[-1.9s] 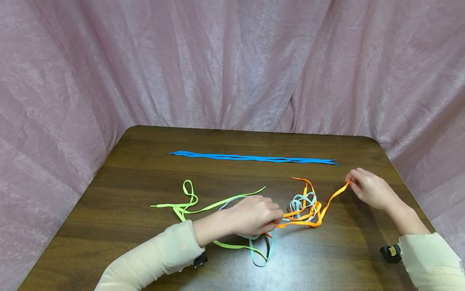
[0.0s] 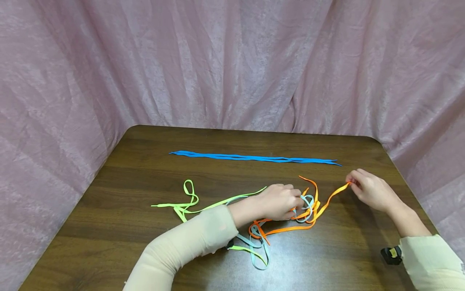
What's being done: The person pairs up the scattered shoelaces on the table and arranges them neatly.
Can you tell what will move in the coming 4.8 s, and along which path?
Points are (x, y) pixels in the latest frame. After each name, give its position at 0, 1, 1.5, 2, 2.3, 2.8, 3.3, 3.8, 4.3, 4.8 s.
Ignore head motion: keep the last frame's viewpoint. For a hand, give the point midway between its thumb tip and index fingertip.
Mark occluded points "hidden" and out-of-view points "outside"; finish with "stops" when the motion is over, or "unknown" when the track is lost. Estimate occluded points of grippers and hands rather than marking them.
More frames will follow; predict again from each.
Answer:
orange shoelace: (300, 217) (318, 210) (318, 212) (311, 219) (307, 213) (289, 205) (276, 198) (266, 195) (262, 193) (262, 190)
left hand: (293, 211) (310, 213) (310, 211) (301, 207) (292, 206) (275, 201) (254, 196) (237, 197) (223, 197) (211, 191)

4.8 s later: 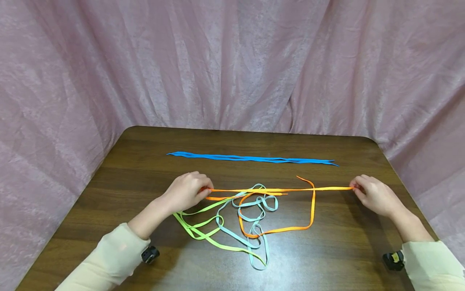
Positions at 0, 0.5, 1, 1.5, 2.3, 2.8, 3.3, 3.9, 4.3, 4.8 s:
orange shoelace: (260, 190) (259, 185) (258, 183) (256, 183) (252, 177) (251, 172) stops
left hand: (209, 192) (190, 183) (173, 178) (161, 176) (157, 170) (161, 164) (162, 163) stops
right hand: (349, 189) (349, 188) (348, 187) (350, 188) (345, 182) (341, 177) (336, 174) stops

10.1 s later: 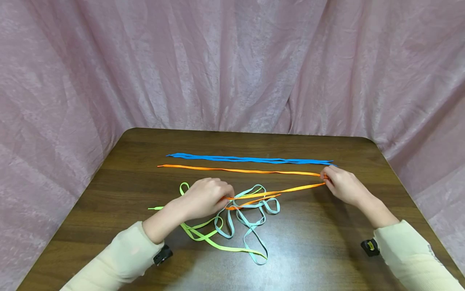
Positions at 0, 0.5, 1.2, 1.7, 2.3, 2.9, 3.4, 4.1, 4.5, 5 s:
orange shoelace: (251, 196) (249, 186) (249, 178) (249, 176) (249, 176) (248, 177) (249, 178) (248, 176) stops
left hand: (226, 199) (210, 190) (189, 175) (174, 171) (162, 169) (155, 171) (154, 172) (157, 171) (160, 168) (161, 166)
right hand: (320, 179) (327, 179) (327, 179) (329, 179) (332, 176) (337, 178) (339, 179) (338, 179) (336, 177) (335, 175)

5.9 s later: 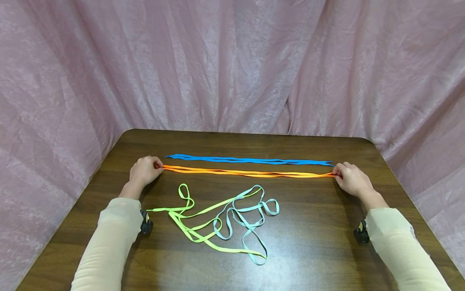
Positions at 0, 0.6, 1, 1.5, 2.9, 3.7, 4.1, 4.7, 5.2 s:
light blue shoelace: (251, 209) (251, 209) (251, 209) (251, 209) (251, 209) (250, 208) (251, 208) (258, 205) (264, 205)
left hand: (161, 168) (160, 167) (163, 166) (179, 169) (218, 201) (232, 212) (238, 210) (247, 214) (255, 225)
right hand: (333, 176) (331, 174) (328, 173) (317, 174) (260, 185) (254, 183) (258, 177) (272, 170) (277, 168)

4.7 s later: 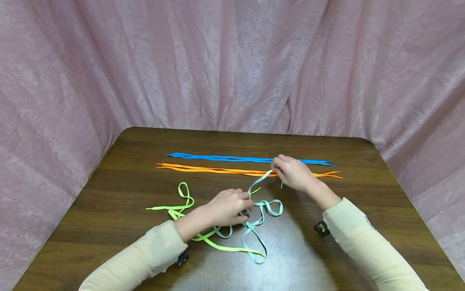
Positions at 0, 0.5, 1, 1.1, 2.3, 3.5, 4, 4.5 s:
light blue shoelace: (258, 205) (264, 204) (264, 205) (264, 206) (256, 210) (249, 200) (251, 191) (250, 185)
left hand: (247, 214) (255, 224) (252, 223) (252, 221) (230, 203) (184, 195) (168, 191) (158, 181)
right hand: (272, 169) (277, 168) (279, 169) (279, 169) (301, 174) (332, 188) (336, 188) (338, 187)

